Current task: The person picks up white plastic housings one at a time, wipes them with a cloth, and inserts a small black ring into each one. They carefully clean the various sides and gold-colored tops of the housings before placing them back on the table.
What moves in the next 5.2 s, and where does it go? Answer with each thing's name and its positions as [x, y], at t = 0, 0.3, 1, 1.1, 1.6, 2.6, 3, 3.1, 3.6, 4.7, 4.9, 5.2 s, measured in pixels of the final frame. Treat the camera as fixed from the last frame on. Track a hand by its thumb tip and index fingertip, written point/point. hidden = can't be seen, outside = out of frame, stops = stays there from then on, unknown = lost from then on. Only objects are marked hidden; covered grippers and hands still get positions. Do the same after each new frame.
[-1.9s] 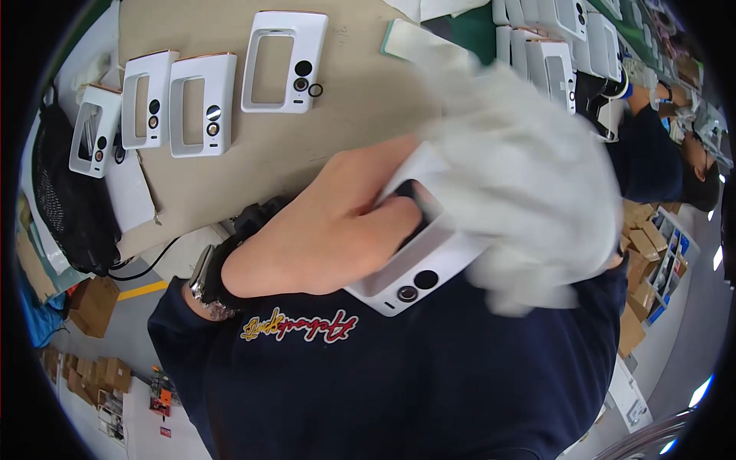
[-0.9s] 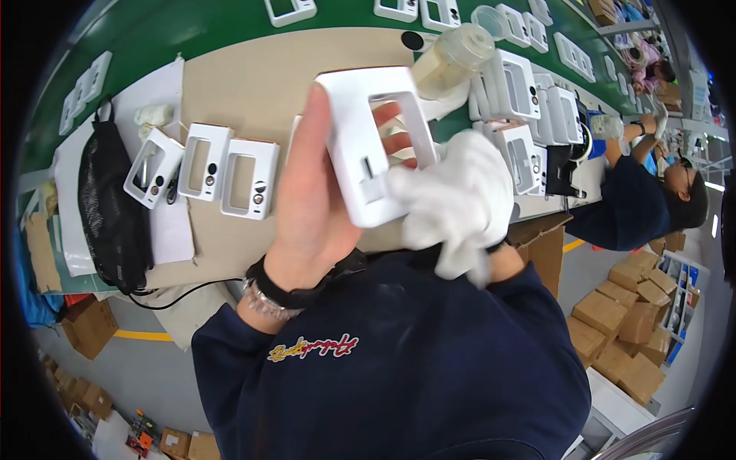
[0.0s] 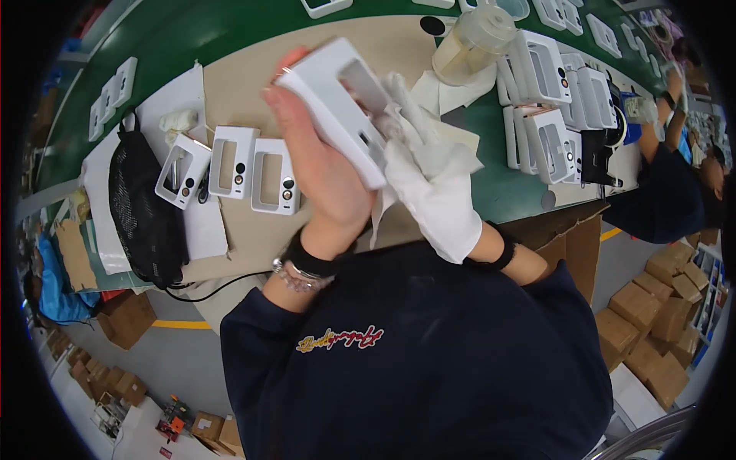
white plastic housing with gold top: [343, 109] outside outside stops
white plastic housing with gold top: [325, 5] [325, 5] outside [438, 52] [401, 181] [369, 95] [397, 145] [401, 153] [390, 156] [430, 131] [401, 83] [372, 88]
white wiping cloth: [420, 144] [445, 177] [598, 162] [608, 136] [552, 153] [427, 200] [491, 158] [475, 156] [502, 161] [495, 148] [447, 41] [425, 33]
left hand: [268, 83]/[312, 43] outside outside [422, 28]/[420, 6] [400, 157]/[410, 125] [340, 113]/[344, 109] [369, 123]/[371, 98] [381, 126]/[383, 98] [373, 135]/[378, 106] [412, 121]/[376, 58] [378, 80]/[376, 36] [333, 75]/[402, 66]
right hand: [392, 150]/[392, 106] [433, 173]/[394, 142] [588, 168]/[602, 128] [543, 125]/[576, 80] [518, 156]/[503, 102] [395, 193]/[393, 147] [434, 170]/[442, 139] [444, 152]/[440, 137] [493, 152]/[490, 129] [470, 139]/[420, 109] [390, 160]/[377, 101] [363, 118]/[351, 45]

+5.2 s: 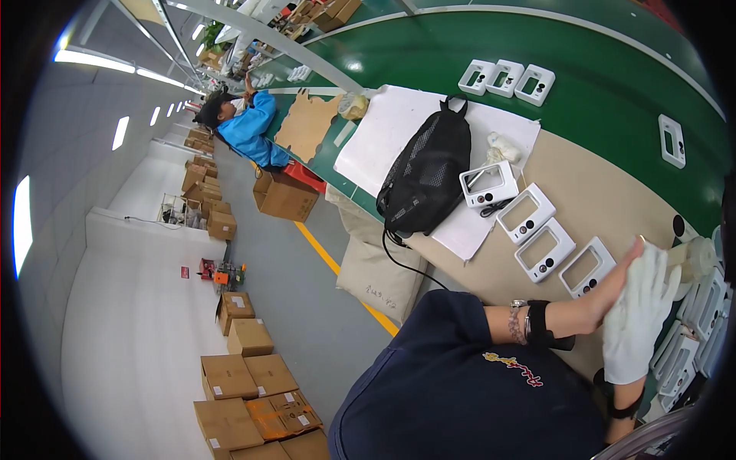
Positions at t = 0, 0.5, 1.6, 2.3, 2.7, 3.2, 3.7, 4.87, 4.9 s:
white plastic housing with gold top: [649, 266] [628, 253] [679, 165] [679, 165] hidden hidden hidden hidden hidden
white plastic housing with gold top: [535, 84] [535, 84] [535, 84] [654, 262] [638, 308] [629, 327] [640, 326] stops
white wiping cloth: [688, 262] [636, 313] [655, 361] [682, 287] [674, 324] [680, 342] [652, 344] [647, 359] [649, 359]
left hand: [637, 237]/[662, 257] [611, 224]/[659, 206] [642, 109]/[624, 74] [661, 234]/[675, 192] [642, 296]/[666, 244] [634, 314]/[660, 289] [642, 322]/[663, 287] [643, 319]/[662, 274] [644, 318]/[662, 273]
right hand: [642, 281]/[662, 239] [641, 311]/[640, 300] [670, 343]/[665, 324] [690, 273]/[703, 241] [667, 309]/[687, 271] [671, 334]/[687, 296] [648, 325]/[677, 288] [655, 349]/[679, 306] [656, 350]/[679, 306]

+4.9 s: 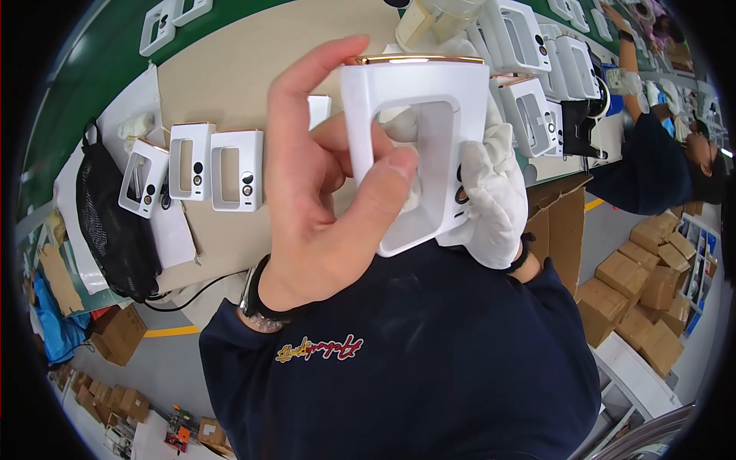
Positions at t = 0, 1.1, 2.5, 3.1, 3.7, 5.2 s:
white plastic housing with gold top: [415, 152] [422, 160] [448, 196] [392, 143] [378, 54] [334, 23]
white wiping cloth: [481, 172] [406, 69] [450, 104] [445, 182] [438, 153] [569, 168]
left hand: [396, 141]/[367, 49] [414, 151]/[382, 39] [414, 231]/[417, 109] [405, 229]/[305, 106] [385, 3]/outside [378, 8]/outside
right hand: [480, 159]/[465, 67] [449, 82]/[408, 44] [491, 68]/[410, 67] [483, 65]/[413, 53] [476, 75]/[434, 37] [596, 142]/[578, 123]

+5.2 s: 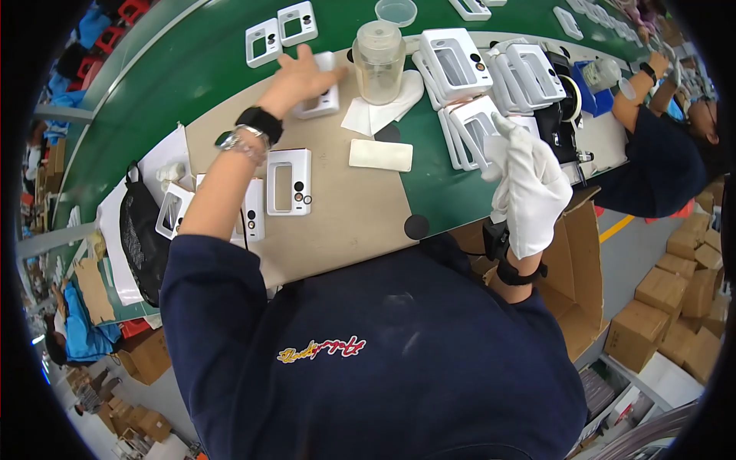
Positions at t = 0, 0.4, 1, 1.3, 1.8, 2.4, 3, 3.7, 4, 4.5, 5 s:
white plastic housing with gold top: [316, 86] [333, 92] stops
white wiping cloth: [506, 172] [505, 174] [427, 164] [371, 191] [357, 200] [402, 207] [419, 215] [436, 227] [424, 218] [430, 235] [397, 241]
small black ring: [307, 199] [307, 199] [307, 199] [307, 199] [317, 194] [317, 195] [317, 197] [357, 205] [345, 215] [326, 232] [213, 253]
left hand: [347, 69]/[311, 55] [290, 142]/[277, 112] [274, 166]/[279, 135] [295, 206]/[292, 177] [285, 224]/[281, 209] [316, 206]/[315, 194] [316, 204]/[314, 198] [350, 209]/[352, 199] [313, 225]/[313, 215] [321, 234]/[321, 227] [216, 259]/[210, 251]
right hand: [525, 138]/[510, 126] [541, 147]/[506, 126] [431, 122]/[408, 123] [363, 183]/[349, 174] [337, 205]/[332, 197] [374, 193]/[380, 192] [387, 196]/[391, 194] [423, 182]/[418, 179] [412, 182]/[407, 179] [422, 191]/[417, 191] [378, 201]/[377, 200]

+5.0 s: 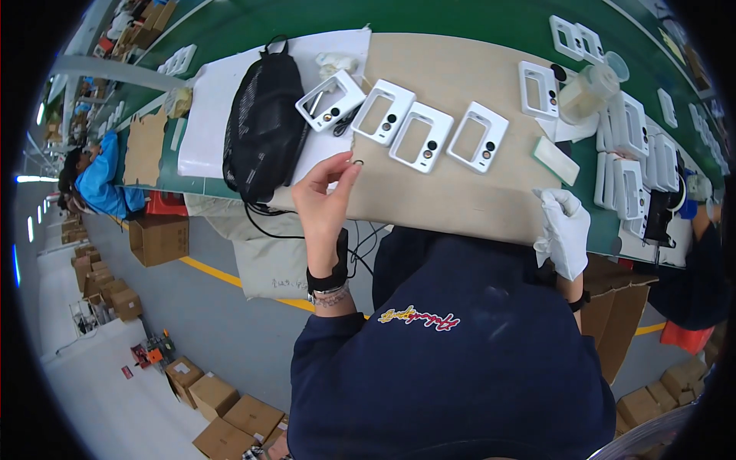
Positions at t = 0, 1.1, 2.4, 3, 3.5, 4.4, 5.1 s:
white wiping cloth: [546, 236] [608, 273] [632, 292] [625, 291] [622, 293] [621, 296] [633, 289]
small black ring: [358, 162] [559, 226] [653, 235] [650, 229] hidden hidden hidden
left hand: [361, 170]/[356, 159] [549, 228]/[557, 223] [645, 250]/[648, 249] [642, 240]/[643, 238] [643, 238]/[645, 233] [634, 242]/[632, 238] [634, 255]/[639, 249]
right hand: [549, 195]/[543, 194] [617, 246]/[608, 241] [648, 268]/[647, 262] [638, 271]/[637, 265] [636, 274]/[637, 266] [633, 274]/[633, 267] [640, 274]/[640, 263]

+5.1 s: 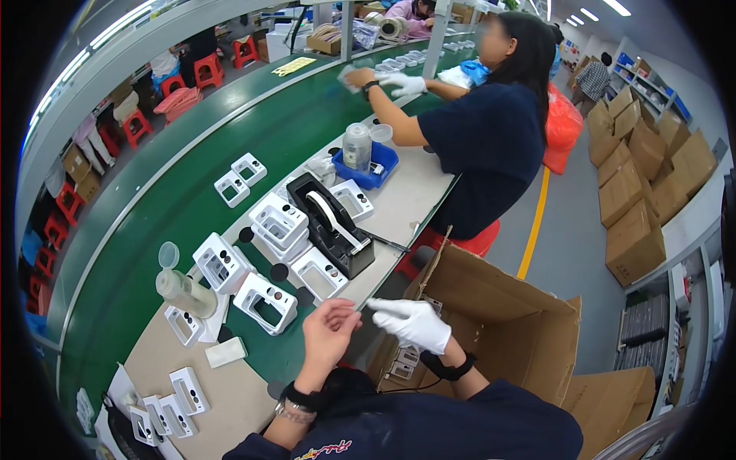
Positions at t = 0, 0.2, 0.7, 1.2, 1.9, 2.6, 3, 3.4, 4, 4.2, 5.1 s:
white wiping cloth: [400, 328] [375, 350] [293, 407] [249, 443] outside outside outside outside [251, 442] [249, 438] [245, 432]
left hand: [359, 318]/[356, 307] [345, 341]/[341, 325] [272, 398]/[265, 375] outside/[218, 453] outside outside outside outside outside outside outside/[168, 456]
right hand: [384, 316]/[380, 305] [354, 344]/[345, 330] [291, 415]/[270, 385] [240, 440]/[228, 426] [234, 456]/[229, 449] outside/[241, 455] outside outside/[250, 456] [240, 438]/[237, 437] [239, 434]/[235, 433] [236, 430]/[234, 426]

